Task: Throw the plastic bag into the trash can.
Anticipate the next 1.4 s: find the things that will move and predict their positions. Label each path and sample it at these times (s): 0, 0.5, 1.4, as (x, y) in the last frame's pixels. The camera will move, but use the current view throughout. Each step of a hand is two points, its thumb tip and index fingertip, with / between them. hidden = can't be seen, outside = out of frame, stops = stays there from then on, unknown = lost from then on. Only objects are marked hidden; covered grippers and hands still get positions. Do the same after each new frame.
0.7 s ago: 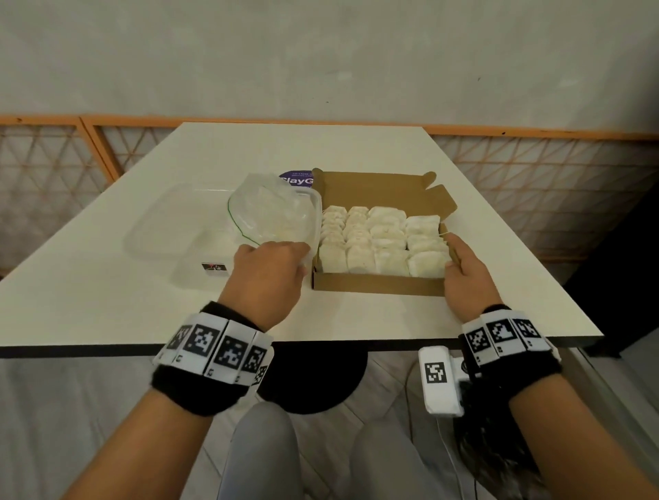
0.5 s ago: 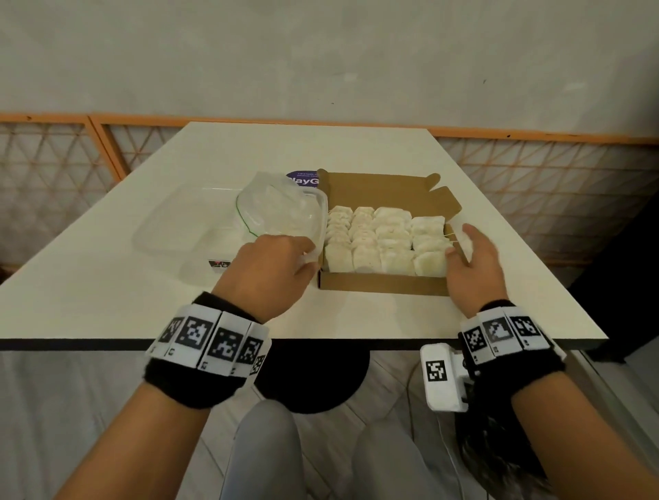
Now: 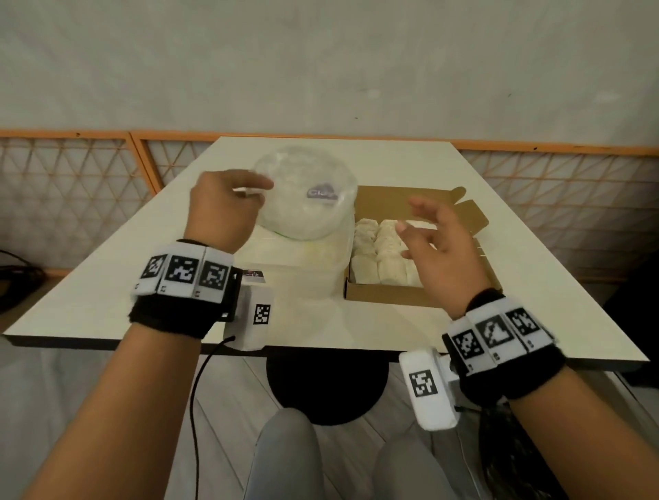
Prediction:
clear plastic zip bag with green seal: (304, 193) (345, 214) (376, 191)
left hand: (259, 195)/(275, 184) (322, 210)/(302, 184) (374, 187)/(369, 163)
right hand: (399, 217)/(408, 193) (386, 219)/(387, 209) (342, 229)/(368, 151)

